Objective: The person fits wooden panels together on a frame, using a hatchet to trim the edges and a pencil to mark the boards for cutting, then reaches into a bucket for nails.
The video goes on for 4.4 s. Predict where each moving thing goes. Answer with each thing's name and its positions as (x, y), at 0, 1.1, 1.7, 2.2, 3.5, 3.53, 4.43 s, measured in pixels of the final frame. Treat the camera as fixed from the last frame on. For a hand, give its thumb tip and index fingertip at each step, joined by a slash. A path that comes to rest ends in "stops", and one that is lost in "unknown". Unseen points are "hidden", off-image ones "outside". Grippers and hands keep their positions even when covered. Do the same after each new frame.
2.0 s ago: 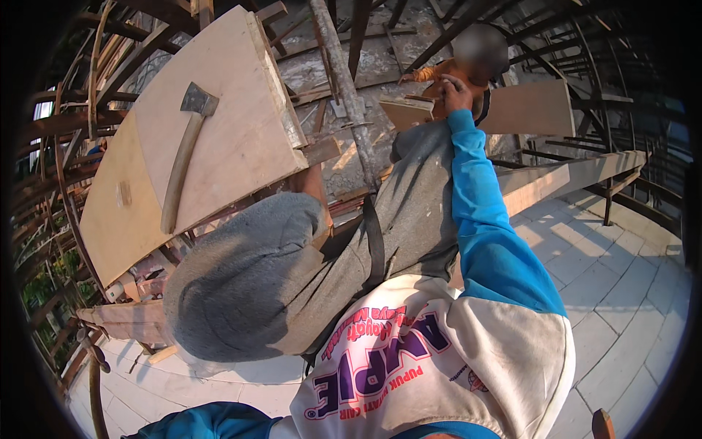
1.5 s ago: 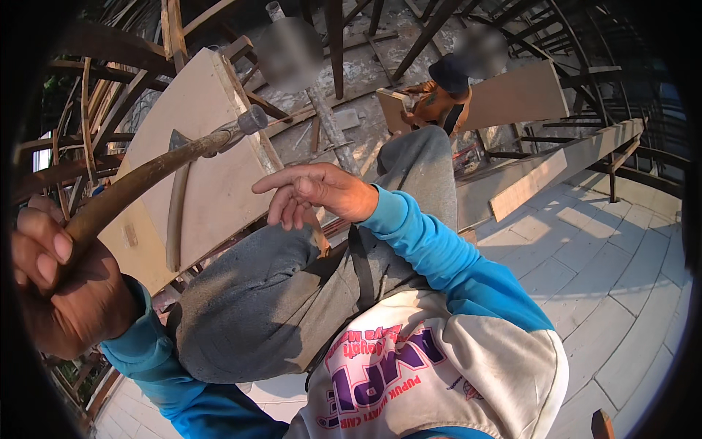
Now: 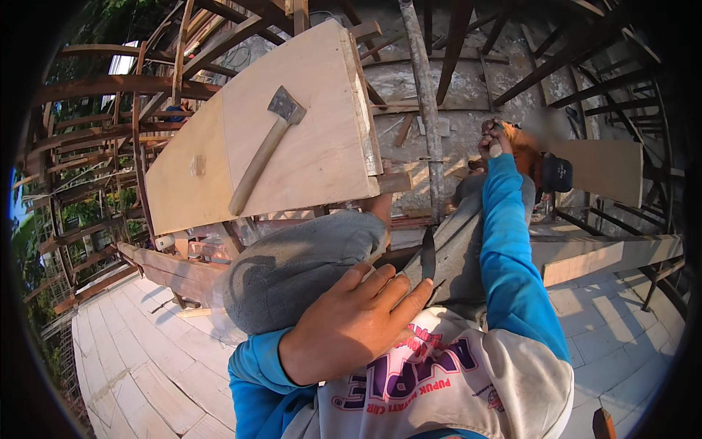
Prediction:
claw hammer with dark wooden handle: (490, 132) (480, 143) hidden hidden hidden hidden hidden
tool with pale wooden handle: (197, 313) (197, 313) (197, 313) (197, 313) (209, 334) (207, 333) (210, 325)
left hand: (407, 335)/(427, 286) outside (202, 325)/(197, 327) (266, 312)/(253, 298) (254, 305)/(246, 298) (256, 305)/(248, 298) (278, 311)/(282, 304)
right hand: (493, 130)/(495, 124) (491, 124)/(487, 123) (502, 133)/(501, 135) (486, 137)/(485, 139) (479, 146)/(481, 140) (479, 146)/(481, 140) (477, 152)/(477, 144)

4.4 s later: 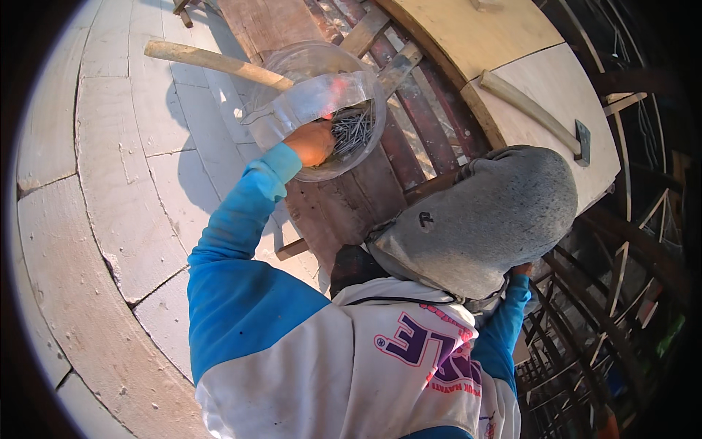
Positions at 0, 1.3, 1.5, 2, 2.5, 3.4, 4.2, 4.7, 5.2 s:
left hand: (318, 149)/(327, 147) (330, 145)/(335, 133) (339, 149)/(341, 138) (332, 153)/(321, 151) (324, 160)/(329, 148) (311, 159)/(309, 155) (306, 157)/(312, 147) (325, 149)/(331, 145) (313, 169)/(323, 159)

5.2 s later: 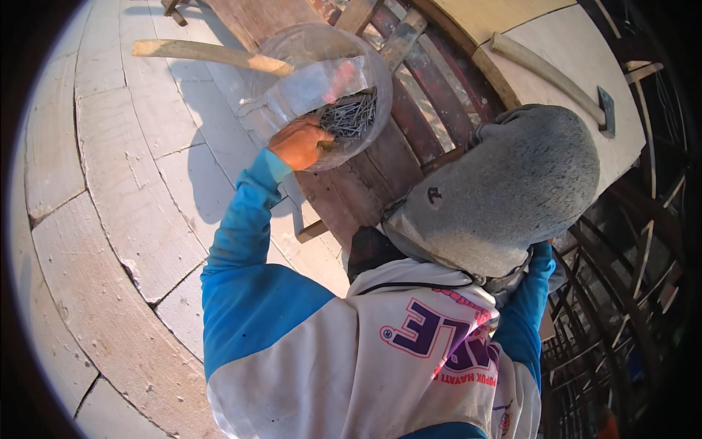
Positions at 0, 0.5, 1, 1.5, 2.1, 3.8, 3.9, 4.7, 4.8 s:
tool with pale wooden handle: (215, 53) (215, 53) (215, 53) (215, 53) (209, 55) (249, 17) (243, 18) stops
left hand: (322, 150)/(332, 139) (326, 148)/(326, 138) (305, 139)/(305, 137) (316, 146)/(305, 133) (297, 143)/(308, 138) (334, 135)/(342, 137) (308, 124)/(315, 119) (307, 107)/(311, 102) (303, 115)/(312, 113)
right hand: (538, 222)/(540, 221) (537, 220)/(539, 218) (536, 222)/(537, 220) (535, 219)/(536, 217) (538, 218)/(538, 214) (540, 213)/(539, 210) (535, 210)/(533, 206) stops

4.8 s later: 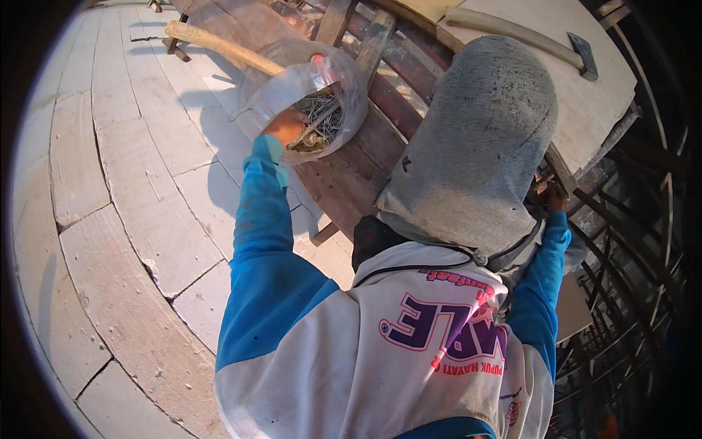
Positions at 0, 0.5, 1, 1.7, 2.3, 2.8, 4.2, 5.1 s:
left hand: (300, 125)/(309, 123) (300, 117)/(303, 111) (289, 127)/(291, 121) (296, 125)/(297, 122) (299, 111)/(295, 111) (292, 117)/(291, 111) (309, 108)/(300, 107) (309, 122)/(318, 121)

